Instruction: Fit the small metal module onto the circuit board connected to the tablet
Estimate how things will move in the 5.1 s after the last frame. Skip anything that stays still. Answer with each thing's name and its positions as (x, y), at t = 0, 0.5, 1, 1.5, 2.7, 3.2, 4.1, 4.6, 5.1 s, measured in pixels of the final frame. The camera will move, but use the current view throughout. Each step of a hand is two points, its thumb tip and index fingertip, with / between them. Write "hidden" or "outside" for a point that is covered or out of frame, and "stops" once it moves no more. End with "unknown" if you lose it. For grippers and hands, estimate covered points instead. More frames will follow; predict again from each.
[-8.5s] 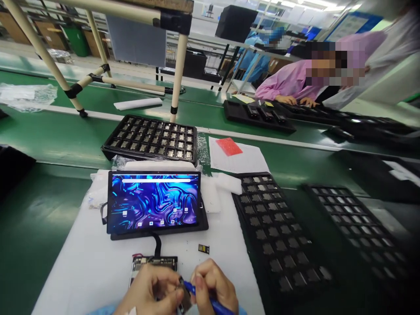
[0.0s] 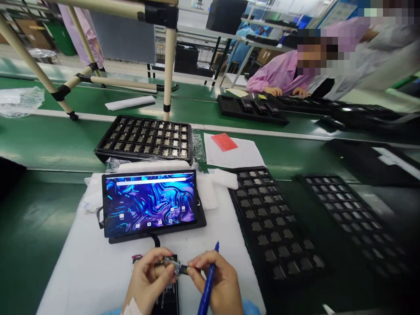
small silver metal module: (173, 266) (174, 270) (179, 277) (179, 274) (172, 264) (178, 265) (180, 274) (178, 270) (173, 266)
blue pen: (209, 280) (186, 309) (186, 313) (211, 282) (211, 281) (208, 285) (210, 281) stops
left hand: (179, 263)/(172, 256) (177, 265)/(170, 265) (179, 267)/(182, 275) (181, 270)/(179, 281) (175, 264)/(171, 259) (176, 266)/(182, 273) (179, 272)/(182, 285) (175, 260)/(182, 268) (178, 263)/(177, 254)
right hand: (188, 269)/(195, 271) (202, 284)/(186, 290) (199, 293)/(185, 303) (187, 281)/(195, 275) (189, 269)/(201, 273) (188, 269)/(197, 278) (189, 268)/(198, 271) (191, 267)/(200, 270) (191, 266)/(200, 270)

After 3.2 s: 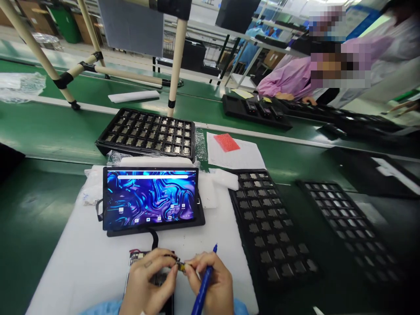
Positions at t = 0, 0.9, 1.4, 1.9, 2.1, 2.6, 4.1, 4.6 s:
small silver metal module: (176, 261) (177, 270) (176, 266) (171, 262) (172, 262) (172, 264) (174, 267) (169, 266)
left hand: (174, 262)/(179, 269) (178, 268)/(179, 281) (174, 256)/(180, 264) (177, 259)/(175, 250) (178, 260)/(176, 254) (172, 264)/(176, 256) (179, 270)/(177, 263) (175, 268)/(171, 259)
right hand: (185, 265)/(195, 274) (187, 264)/(196, 267) (189, 264)/(197, 267) (189, 262)/(197, 267) (189, 262)/(199, 268) (190, 262)/(199, 268) (181, 267)/(192, 266) (186, 264)/(190, 262)

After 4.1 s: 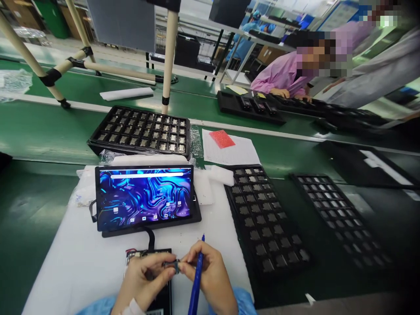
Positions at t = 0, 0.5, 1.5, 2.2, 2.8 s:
small silver metal module: (171, 265) (165, 265) (173, 274) (177, 257) (176, 257)
left hand: (175, 267)/(174, 261) (171, 266)/(167, 257) (172, 291)/(175, 285) (159, 271)/(166, 263) (156, 269)/(166, 263)
right hand: (177, 265)/(188, 262) (182, 261)/(186, 259) (180, 278)/(186, 268) (183, 260)/(182, 256) (183, 259)/(181, 258)

